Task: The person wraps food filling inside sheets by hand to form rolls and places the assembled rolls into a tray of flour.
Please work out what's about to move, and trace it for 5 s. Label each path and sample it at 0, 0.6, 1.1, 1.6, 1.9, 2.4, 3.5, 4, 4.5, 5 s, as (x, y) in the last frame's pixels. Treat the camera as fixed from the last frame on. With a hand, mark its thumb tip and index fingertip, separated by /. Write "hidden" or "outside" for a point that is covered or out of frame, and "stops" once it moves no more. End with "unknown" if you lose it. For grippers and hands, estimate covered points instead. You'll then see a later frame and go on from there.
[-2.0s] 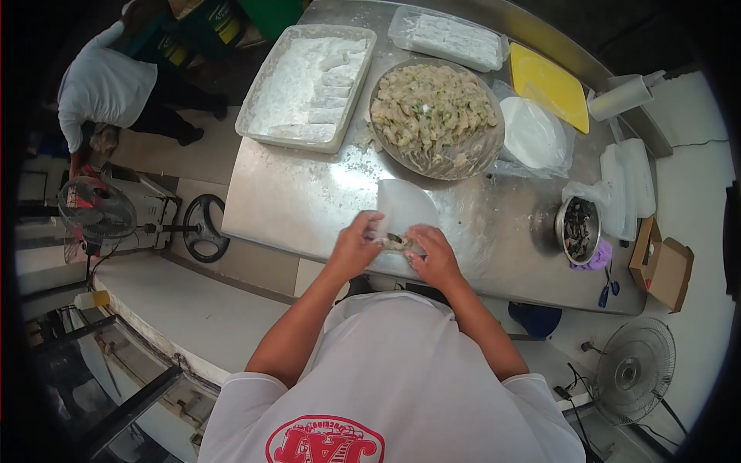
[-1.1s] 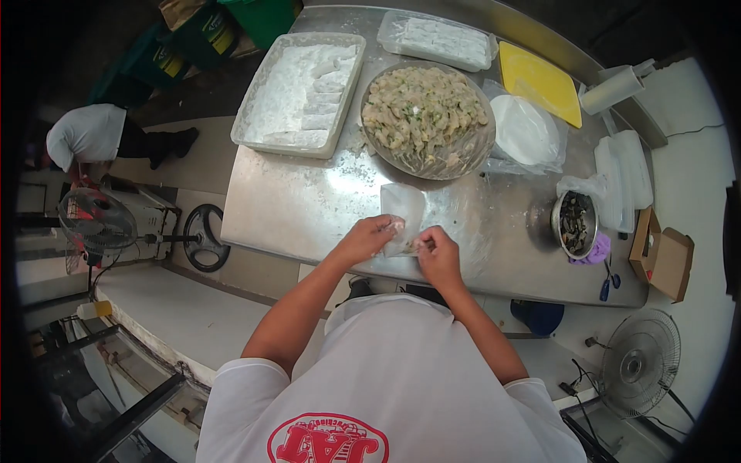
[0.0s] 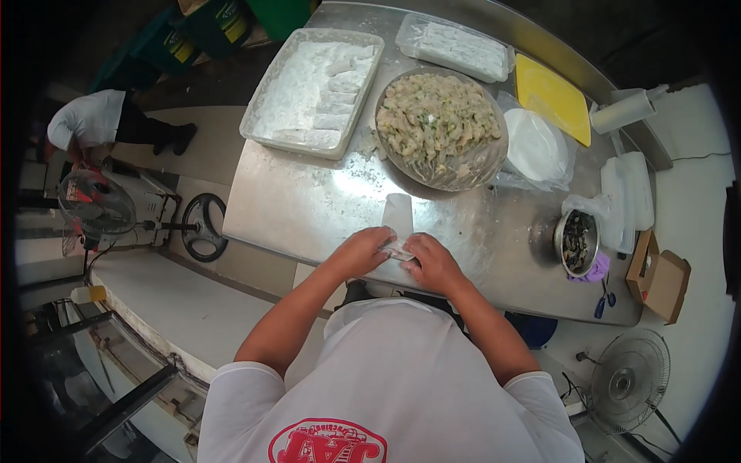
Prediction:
white filled wrapper roll: (397, 234) (398, 227) (399, 219) (396, 219) (387, 222) (350, 202) (294, 100) (295, 117) stops
round white wrapper sheet: hidden hidden hidden hidden hidden hidden hidden hidden (536, 146) (554, 161)
left hand: (386, 256)/(391, 238) (389, 243)/(393, 232) (390, 231)/(393, 220) (389, 231)/(391, 214) (383, 230)/(376, 212) (351, 200)/(352, 180) (302, 99)/(308, 90) (310, 86)/(311, 81) (530, 166)/(535, 157) (566, 154)/(567, 153)
right hand: (406, 263)/(404, 246) (405, 246)/(401, 231) (405, 233)/(403, 220) (404, 236)/(401, 218) (391, 239)/(391, 219) (399, 143)/(405, 120) (416, 273)/(417, 262) (483, 290)/(484, 282) (544, 299)/(547, 291) (553, 296)/(555, 289)

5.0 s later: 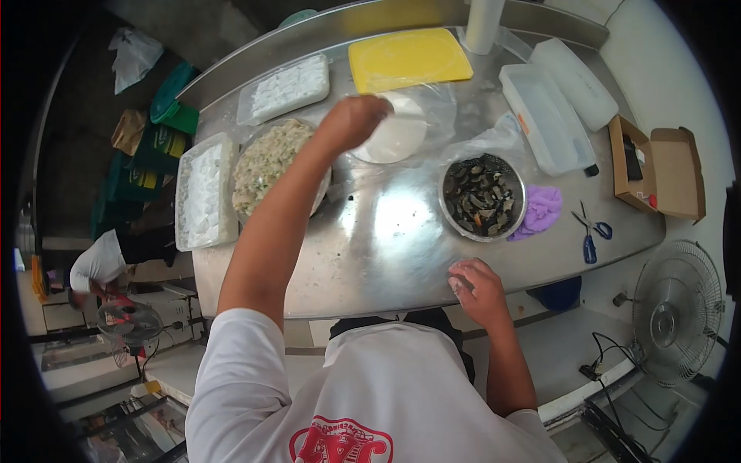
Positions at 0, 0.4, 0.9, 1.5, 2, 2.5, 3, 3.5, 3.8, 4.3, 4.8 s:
round white wrapper sheet: (388, 132) (311, 256) (296, 260) stops
lump of minced filling: hidden hidden hidden hidden (277, 216) (271, 224) (287, 290) stops
left hand: (380, 120)/(385, 116) (302, 290)/(304, 286) (280, 289)/(278, 278) (296, 294)/(293, 287) (296, 300)/(293, 293) (295, 301)/(292, 294) (291, 299)/(279, 277) (287, 301)/(284, 285) (286, 300)/(283, 291) (288, 303)/(281, 280) (289, 302)/(286, 281)
right hand: (455, 281)/(454, 272) (326, 306)/(322, 293) (305, 288)/(300, 274) (270, 259)/(264, 229) (277, 235)/(274, 210) (272, 238)/(270, 224) (291, 294)/(283, 282) (301, 293)/(288, 284) (305, 292)/(292, 284) (299, 222)/(293, 209) (290, 278)/(280, 270)

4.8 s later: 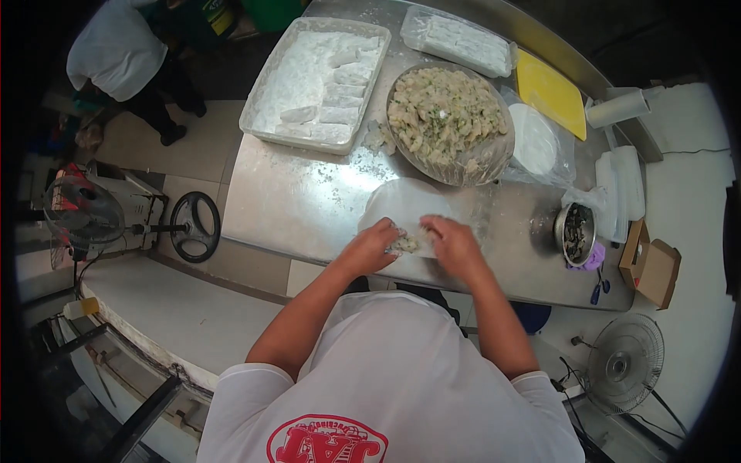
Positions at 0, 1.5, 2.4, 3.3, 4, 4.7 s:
round white wrapper sheet: (405, 216) (405, 216) (405, 216) (407, 217) (423, 221) (417, 222)
small dark filling piece: hidden (569, 240) (560, 237) (405, 237) hidden hidden
left hand: (394, 257)/(404, 232) (390, 247)/(402, 226) (396, 253)/(407, 226) (386, 249)/(388, 227) (403, 246)/(402, 227) (401, 246)/(401, 223)
right hand: (436, 235)/(425, 221) (564, 248)/(568, 240) (555, 237)/(557, 229) (416, 256)/(417, 239) (415, 254)/(417, 238) (435, 250)/(448, 235)

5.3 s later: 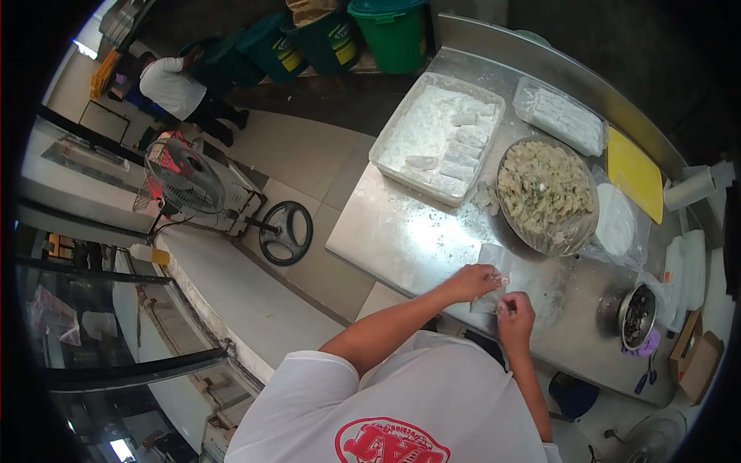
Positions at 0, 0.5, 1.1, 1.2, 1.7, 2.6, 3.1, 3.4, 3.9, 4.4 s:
round white wrapper sheet: (491, 280) (486, 280) (482, 286) (481, 286) (485, 276) (486, 272) (489, 267) (485, 270) (479, 276) (474, 286)
left hand: (496, 288)/(492, 281) (485, 284)/(490, 267) (471, 308)/(481, 293) (470, 309)/(480, 293) (475, 294)/(476, 287) (476, 284)/(481, 276) (479, 277)/(480, 268) (474, 284)/(481, 268) (477, 283)/(473, 265) (482, 291)/(481, 276)
right hand: (501, 304)/(506, 300) (492, 309)/(492, 301) (487, 308)/(489, 296) (486, 309)/(488, 296) (486, 297)/(484, 288) (490, 288)/(490, 276) (491, 279)/(490, 265) (490, 281)/(489, 267) (485, 290)/(486, 273) (483, 305)/(483, 283)

